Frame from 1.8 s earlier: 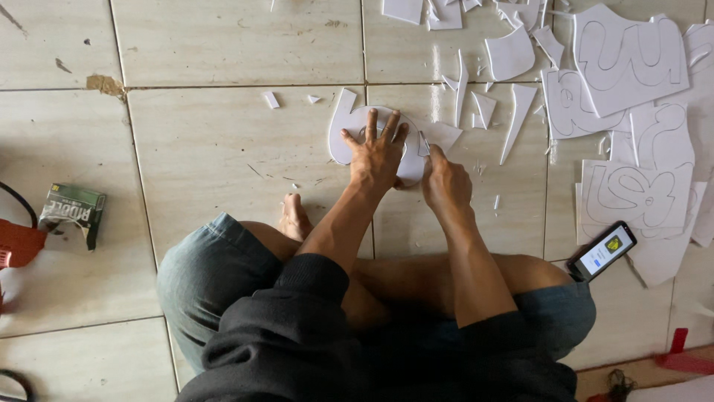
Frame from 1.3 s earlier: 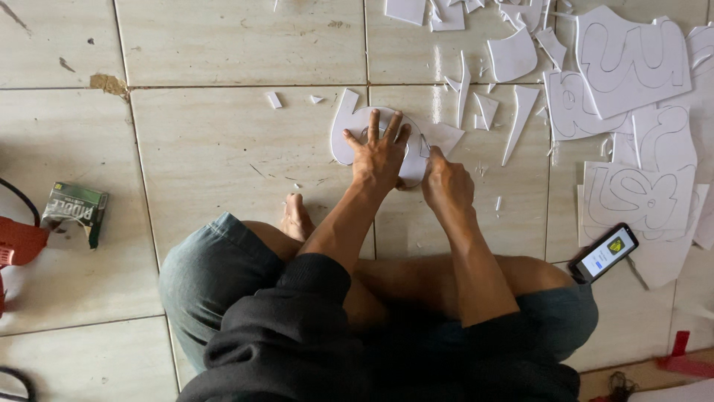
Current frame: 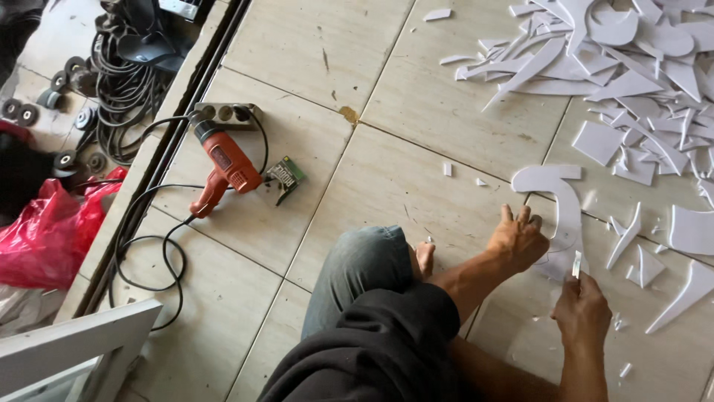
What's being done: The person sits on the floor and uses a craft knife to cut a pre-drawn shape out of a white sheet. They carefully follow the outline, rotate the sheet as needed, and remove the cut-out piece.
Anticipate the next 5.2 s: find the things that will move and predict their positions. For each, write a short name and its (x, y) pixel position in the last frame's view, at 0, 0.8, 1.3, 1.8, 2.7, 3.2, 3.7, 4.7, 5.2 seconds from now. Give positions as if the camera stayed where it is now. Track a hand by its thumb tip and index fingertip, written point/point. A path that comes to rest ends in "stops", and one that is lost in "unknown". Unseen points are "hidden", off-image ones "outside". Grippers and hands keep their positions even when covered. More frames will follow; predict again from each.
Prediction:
white curved foam letter: (566, 207) (580, 205) (582, 205) (583, 204) (581, 202) (579, 200) (582, 201) (609, 194) (577, 171)
craft knife: (577, 266) (552, 260) (552, 256) (553, 256) (542, 286) (552, 255) (554, 254) (627, 283) outside
left hand: (528, 250)/(530, 246) (513, 243)/(529, 239) (517, 243)/(531, 238) (522, 242)/(533, 237) (521, 245)/(532, 236) (526, 240)/(534, 237) (525, 240)/(535, 237) (581, 250)/(580, 236) (586, 237)/(579, 215)
right hand: (573, 275)/(563, 286) (551, 272)/(553, 260) (550, 271)/(554, 260) (551, 271)/(553, 261) (544, 316)/(546, 301) (548, 270)/(557, 259) (553, 275)/(554, 261) (606, 270)/(614, 271) outside

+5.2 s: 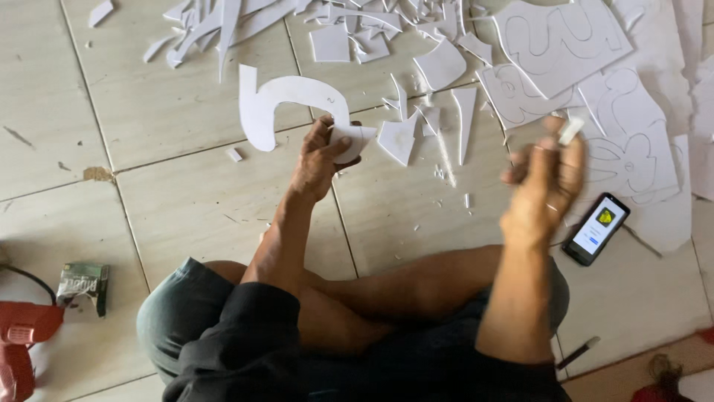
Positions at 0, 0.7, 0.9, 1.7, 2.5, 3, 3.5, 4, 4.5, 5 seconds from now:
white curved foam letter: (299, 92) (312, 123) (314, 123) (318, 128) (305, 121) (307, 128) (300, 129) (311, 158) (311, 165) (308, 168)
craft knife: (567, 134) (661, 226) (651, 217) (643, 247) (647, 250) (645, 224) (670, 238) (427, 161) (393, 158) (388, 156)
left hand: (349, 140)/(334, 125) (354, 159)/(338, 150) (355, 158)/(341, 149) (350, 156)/(341, 151) (356, 172)/(351, 160) (346, 162)/(338, 159) (342, 163)/(335, 158) (354, 175)/(334, 162) (357, 196)/(357, 163) (361, 192)/(349, 156)
right hand: (548, 140)/(549, 128) (643, 220)/(645, 221) (633, 214)/(632, 217) (631, 243)/(625, 246) (630, 244)/(631, 244) (631, 217)/(624, 224) (661, 226)/(650, 230) (425, 176)/(425, 166) (392, 167)/(387, 158) (389, 169)/(387, 152)

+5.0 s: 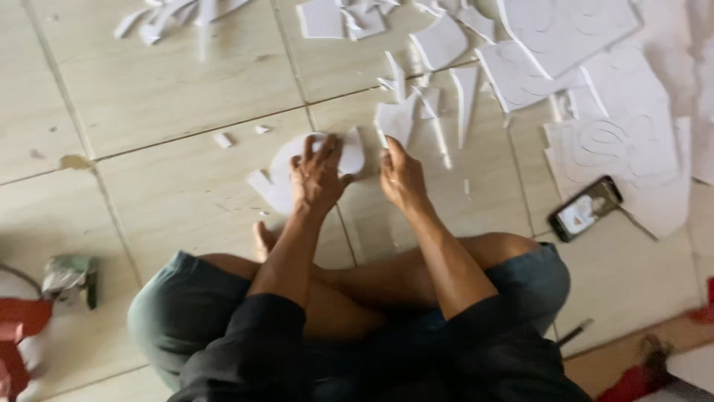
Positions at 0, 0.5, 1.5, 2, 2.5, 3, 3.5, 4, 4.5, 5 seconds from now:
white curved foam letter: (299, 154) (301, 140) (236, 55) (314, 129) stops
craft knife: (384, 141) (366, 147) (389, 62) (409, 90) (434, 57) (368, 37) (393, 153) (378, 142) stops
white pointed foam offcut: (395, 119) (395, 119) (385, 119) (426, 64) (420, 28) hidden hidden hidden hidden hidden
long tapered white foam scrap: (464, 97) (464, 97) (464, 97) (464, 97) (456, 62) (398, 28) stops
wide curved white foam scrap: (440, 42) (440, 42) (440, 42) (448, 39) (447, 20) hidden hidden hidden hidden hidden
left hand: (356, 179)/(342, 141) (344, 184)/(356, 157) (223, 69)/(217, 49) (378, 149)/(380, 146) (368, 180)/(367, 139) (368, 176)/(362, 120) (358, 182)/(356, 141) (364, 176)/(355, 133) stops
right hand: (385, 155)/(383, 137) (370, 166)/(368, 148) (371, 75)/(375, 89) (404, 102)/(407, 108) (428, 69)/(443, 48) (359, 58)/(363, 30) (390, 162)/(383, 156) (381, 153)/(375, 141) stops

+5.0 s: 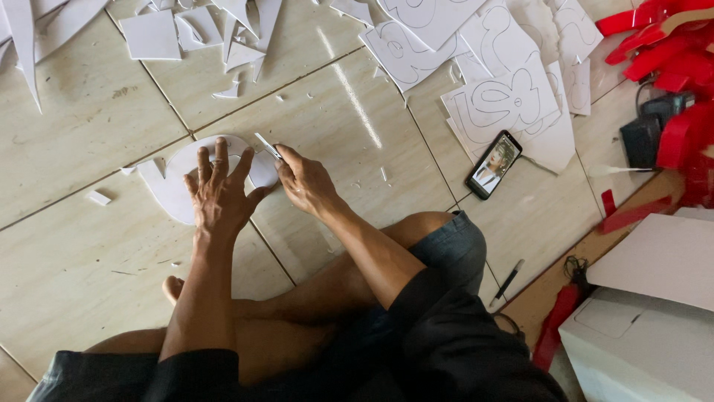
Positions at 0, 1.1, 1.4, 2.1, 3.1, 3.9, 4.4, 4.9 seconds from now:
white curved foam letter: (201, 153) (190, 156) (190, 150) (194, 148) (196, 148) (184, 153) stops
craft knife: (271, 148) (274, 153) (275, 159) (273, 156) (274, 157) (268, 157) (266, 158) (268, 164)
left hand: (270, 190)/(251, 150) (261, 192)/(255, 156) (255, 192)/(259, 160) (263, 190)/(255, 156) (261, 188)/(257, 155) (254, 194)/(250, 157) stops
right hand: (279, 165)/(271, 152) (285, 169)/(274, 152) (283, 174)/(274, 157) (280, 172)/(274, 158) (281, 171)/(275, 158) (279, 172)/(272, 162) (280, 175)/(273, 162) (278, 182)/(272, 174)

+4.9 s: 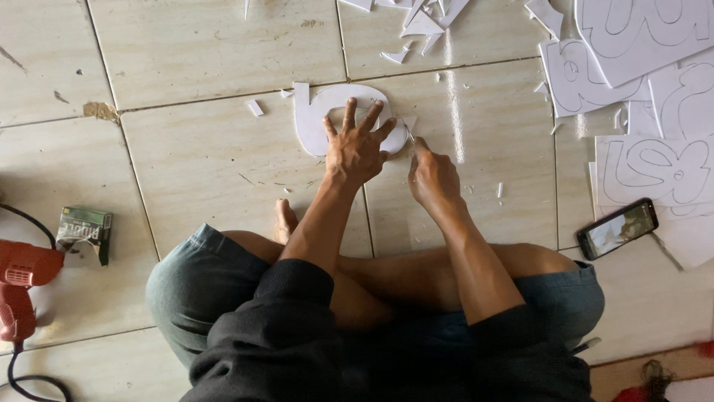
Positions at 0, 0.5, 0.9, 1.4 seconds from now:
right hand: (414, 156)/(409, 147) (413, 162)/(409, 155) (407, 166)/(406, 159) (421, 158)/(423, 144)

